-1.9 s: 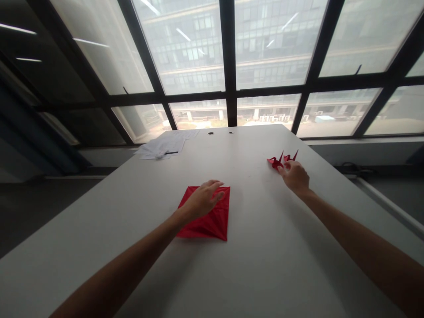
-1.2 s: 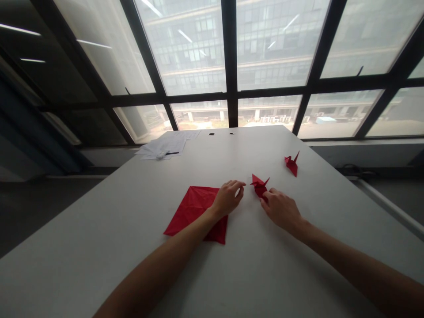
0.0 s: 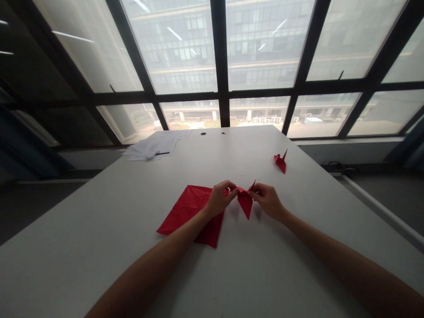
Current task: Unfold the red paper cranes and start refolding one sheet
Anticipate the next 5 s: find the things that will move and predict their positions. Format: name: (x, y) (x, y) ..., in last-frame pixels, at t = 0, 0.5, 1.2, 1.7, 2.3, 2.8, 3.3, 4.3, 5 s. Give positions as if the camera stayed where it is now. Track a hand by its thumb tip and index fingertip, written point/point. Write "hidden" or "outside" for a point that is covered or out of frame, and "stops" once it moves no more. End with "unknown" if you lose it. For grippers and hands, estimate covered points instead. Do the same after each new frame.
red paper crane: (245, 200) (253, 185) (249, 196) (244, 194) (237, 187) (238, 188) (240, 189) (254, 178) (246, 188)
left hand: (238, 189)/(237, 192) (236, 190)/(235, 194) (240, 197)/(250, 192) (242, 193)/(243, 192) (232, 183)/(232, 186) (232, 183)/(231, 186) (235, 182)/(234, 187) (243, 192)/(243, 194) (243, 191)/(241, 181)
right hand: (248, 193)/(249, 194) (259, 181)/(259, 182) (251, 188)/(251, 189) (251, 188)/(251, 191) (252, 189)/(253, 191) (244, 197)/(244, 197) (245, 193)/(244, 197) (255, 183)/(257, 187) (251, 185)/(252, 190)

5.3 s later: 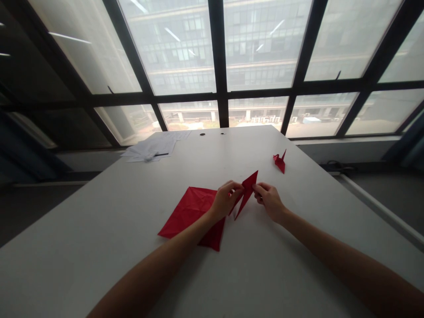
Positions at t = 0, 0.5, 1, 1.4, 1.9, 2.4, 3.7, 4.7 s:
left hand: (242, 191)/(244, 191) (241, 188)/(241, 187) (239, 186)/(239, 183) (235, 188)/(236, 188) (235, 188)/(235, 189) (237, 189)/(235, 190) (237, 186)/(234, 187) (231, 185)/(230, 186)
right hand: (252, 185)/(255, 192) (253, 185)/(255, 193) (255, 185)/(256, 193) (252, 188)/(258, 197) (251, 191)/(255, 194) (248, 194)/(251, 196) (250, 189)/(252, 194) (255, 188)/(257, 191)

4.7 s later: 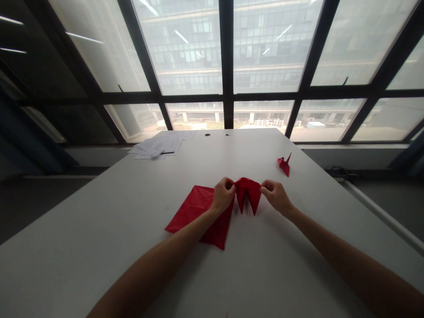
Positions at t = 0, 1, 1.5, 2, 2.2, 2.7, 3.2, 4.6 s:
red paper crane: (248, 191) (249, 192) (251, 190) (259, 179) (255, 180) (254, 191) (252, 201) (258, 202)
left hand: (236, 185)/(235, 187) (238, 185)/(240, 186) (238, 187)/(238, 188) (238, 179)/(242, 177) (240, 179)/(250, 185) (241, 184)/(245, 183) (245, 189)/(248, 189) (252, 195)/(251, 191)
right hand: (260, 189)/(262, 192) (261, 191)/(264, 195) (264, 188)/(266, 191) (269, 178)/(271, 182) (268, 180)/(269, 183) (264, 191)/(263, 191) (259, 191)/(251, 189) (262, 193)/(258, 189)

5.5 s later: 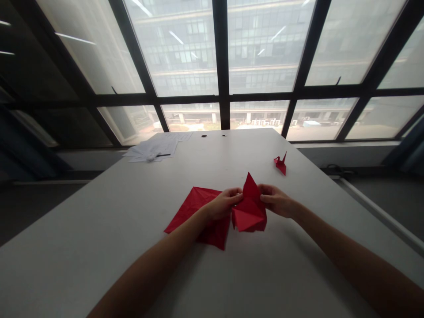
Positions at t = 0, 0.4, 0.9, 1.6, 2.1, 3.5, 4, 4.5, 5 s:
red paper crane: (250, 207) (252, 200) (247, 188) (246, 191) (243, 186) (253, 205) (254, 204) (254, 202) (255, 196)
left hand: (247, 196)/(247, 196) (242, 191)/(240, 194) (234, 182)/(235, 185) (234, 183)/(233, 186) (225, 178)/(222, 183) (246, 193)/(243, 204) (254, 201)/(253, 207) (252, 205)/(253, 207) (250, 195)/(248, 198)
right hand: (259, 198)/(252, 191) (258, 191)/(255, 189) (267, 183)/(262, 175) (267, 183)/(262, 183) (269, 184)/(261, 184) (259, 195)/(252, 172) (261, 195)/(247, 175) (260, 195)/(251, 172) (259, 192)/(253, 167)

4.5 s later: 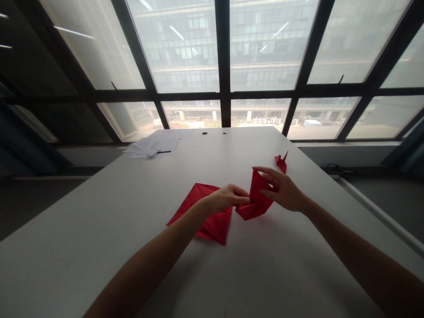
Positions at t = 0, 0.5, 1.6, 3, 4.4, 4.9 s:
red paper crane: (256, 200) (256, 193) (262, 178) (206, 214) stops
left hand: (253, 202)/(255, 204) (252, 192)/(249, 196) (247, 190)/(246, 189) (194, 199)/(195, 193) (213, 242)/(216, 205) (200, 202)/(201, 186)
right hand: (261, 192)/(253, 169) (261, 189)/(254, 165) (268, 180)/(265, 159) (219, 195)/(218, 190) (221, 238)/(218, 206) (221, 238)/(217, 207)

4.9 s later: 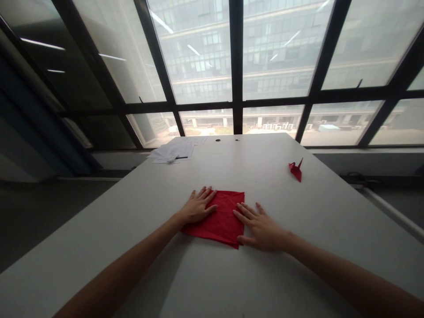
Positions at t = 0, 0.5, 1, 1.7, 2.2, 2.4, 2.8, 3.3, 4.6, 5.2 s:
red paper crane: (219, 217) (218, 217) (219, 215) (222, 217) (222, 214) (224, 214) (222, 213) (208, 217) (189, 225) (189, 225)
red paper crane: (296, 170) (296, 170) (296, 170) (296, 170) (296, 170) (296, 170) (296, 170) (296, 170) (267, 185) (260, 189)
left hand: (216, 205)/(216, 190) (206, 209)/(209, 195) (196, 217)/(198, 206) (224, 207)/(225, 193) (225, 206)/(223, 192) (224, 206)/(224, 192) (224, 206)/(222, 191) (245, 181)/(245, 182) (257, 185)/(255, 182) (253, 184)/(254, 185)

